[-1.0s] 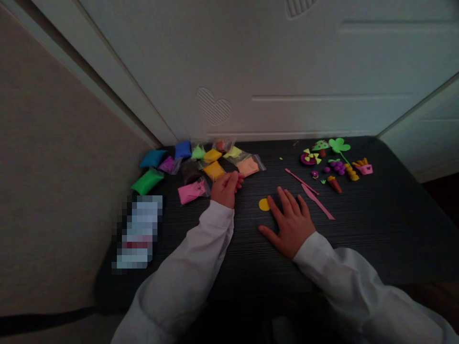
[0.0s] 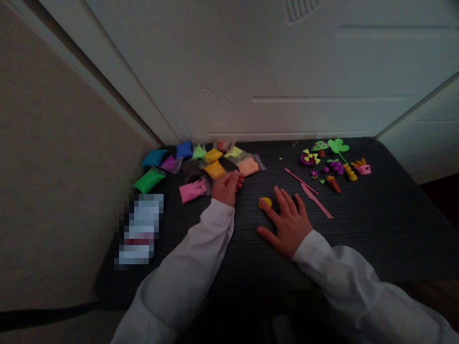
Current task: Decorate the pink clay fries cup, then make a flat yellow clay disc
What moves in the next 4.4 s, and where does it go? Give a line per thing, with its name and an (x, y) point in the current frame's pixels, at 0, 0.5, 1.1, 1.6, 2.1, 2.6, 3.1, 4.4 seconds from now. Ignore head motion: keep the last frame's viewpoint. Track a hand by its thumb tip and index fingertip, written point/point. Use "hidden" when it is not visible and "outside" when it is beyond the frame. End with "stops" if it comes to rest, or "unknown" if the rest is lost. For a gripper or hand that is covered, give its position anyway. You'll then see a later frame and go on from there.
left hand: (238, 170)/(244, 175) (237, 170)/(244, 175) (238, 170)/(244, 175) (238, 170)/(244, 175) (238, 170)/(244, 176) (238, 170)/(245, 176) (238, 170)/(245, 176) (264, 201)/(265, 196)

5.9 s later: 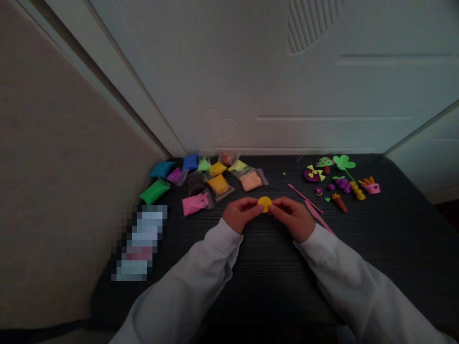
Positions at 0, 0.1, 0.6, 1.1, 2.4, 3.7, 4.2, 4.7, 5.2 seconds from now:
flat yellow clay disc: (265, 204) (264, 205) (266, 208) (263, 204) (268, 225) stops
bag of pink clay: (196, 204) (196, 204) (196, 204) (196, 204) (196, 204) hidden (242, 215) (248, 204) (206, 197)
left hand: (262, 208)/(261, 202) (261, 207)/(262, 205) (262, 208)/(262, 206) (261, 206)/(260, 200) (229, 188)/(229, 184) unknown
right hand: (269, 208)/(268, 209) (269, 209)/(267, 208) (270, 207)/(268, 206) (269, 209)/(268, 207) (275, 217)/(276, 217) (269, 198)/(265, 196) (276, 197)/(269, 194) (272, 210)/(268, 201) (276, 202)/(272, 198)

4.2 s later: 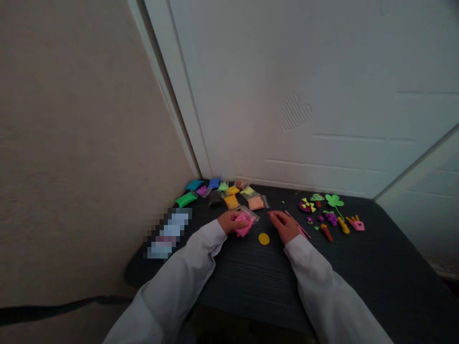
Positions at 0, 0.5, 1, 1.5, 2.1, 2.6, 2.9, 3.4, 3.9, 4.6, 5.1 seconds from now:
flat yellow clay disc: (264, 239) (264, 239) (264, 239) (264, 240) (267, 232) (269, 221) (268, 221) (267, 222) (268, 222) (266, 218) (266, 215)
bag of pink clay: (245, 223) (250, 217) (222, 209) (224, 211) (218, 209) stops
left hand: (250, 224)/(250, 222) (255, 220)/(256, 215) (219, 213)/(227, 204) (229, 212)/(226, 199) (264, 231)/(264, 217) (267, 223)/(265, 222) (266, 222)/(266, 220) (267, 222)/(267, 221) (267, 223)/(268, 223) (264, 219)/(265, 219) (265, 219)/(265, 219)
right hand: (272, 216)/(268, 214) (267, 223)/(265, 217) (272, 221)/(270, 218) (265, 246)/(263, 230) (266, 235)/(264, 227) (270, 219)/(270, 218) stops

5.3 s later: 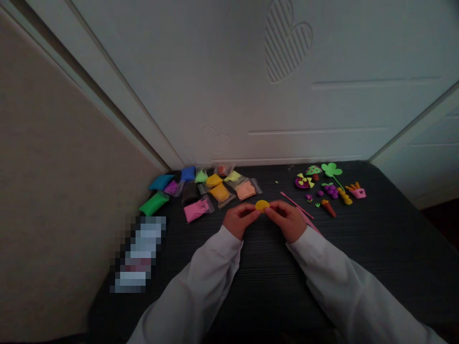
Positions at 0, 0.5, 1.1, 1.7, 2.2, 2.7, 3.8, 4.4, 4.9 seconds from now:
flat yellow clay disc: (262, 205) (260, 205) (261, 209) (258, 240) stops
bag of peach clay: (246, 190) (246, 190) (246, 190) (246, 190) (246, 190) (249, 188) (258, 199) (263, 198) (264, 199)
left hand: (261, 212)/(260, 209) (261, 213)/(261, 210) (260, 214)/(260, 213) (238, 203)/(239, 202) (245, 206)/(246, 198) (250, 196)/(249, 183) (255, 217)/(257, 198) (257, 212)/(257, 211) (258, 213)/(257, 211)
right hand: (265, 211)/(264, 208) (265, 211)/(264, 210) (268, 208)/(266, 208) (261, 234)/(263, 234) (261, 231)/(258, 226) (267, 214)/(262, 211) (268, 209)/(269, 210) (263, 217)/(261, 217) (262, 216)/(261, 216)

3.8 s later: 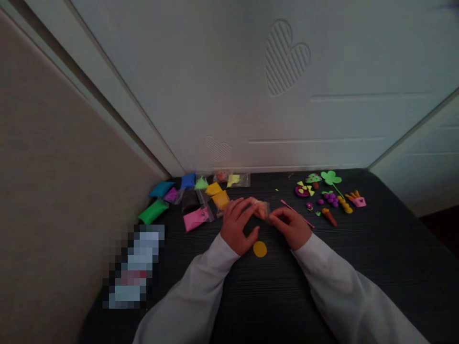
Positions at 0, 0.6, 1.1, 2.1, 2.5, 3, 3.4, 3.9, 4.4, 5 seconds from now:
left hand: (256, 226)/(258, 207) (258, 221)/(258, 220) (259, 223)/(258, 220) (258, 223)/(259, 222) (258, 221)/(260, 224) (255, 220)/(259, 221) (257, 220)/(259, 218) (258, 220)/(261, 218) (252, 219)/(252, 226) (261, 226)/(256, 204)
right hand: (269, 218)/(270, 219) (264, 226)/(262, 226) (263, 225)/(263, 225) (264, 226)/(261, 225) (263, 222)/(262, 223) (260, 221)/(257, 218) (261, 221)/(258, 220) (261, 220)/(260, 222) (265, 216)/(265, 217) (267, 215)/(270, 218)

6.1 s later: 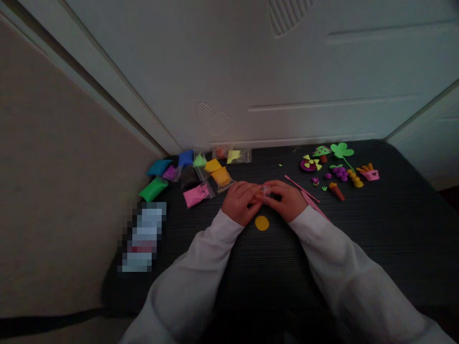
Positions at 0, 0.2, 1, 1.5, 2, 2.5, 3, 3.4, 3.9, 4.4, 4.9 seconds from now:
left hand: (261, 201)/(262, 189) (262, 202)/(260, 187) (262, 208)/(262, 187) (262, 203)/(261, 187) (260, 202)/(261, 189) (259, 200)/(260, 187) (259, 202)/(262, 189) (258, 201)/(258, 185) (256, 197)/(252, 181) stops
right hand: (262, 198)/(259, 194) (264, 198)/(260, 196) (267, 199)/(261, 196) (268, 199)/(261, 195) (268, 201)/(263, 199) (266, 198)/(262, 196) (266, 204)/(262, 200) (276, 187)/(273, 186) (279, 186)/(281, 185) (282, 182)/(280, 179) (284, 182)/(282, 176)

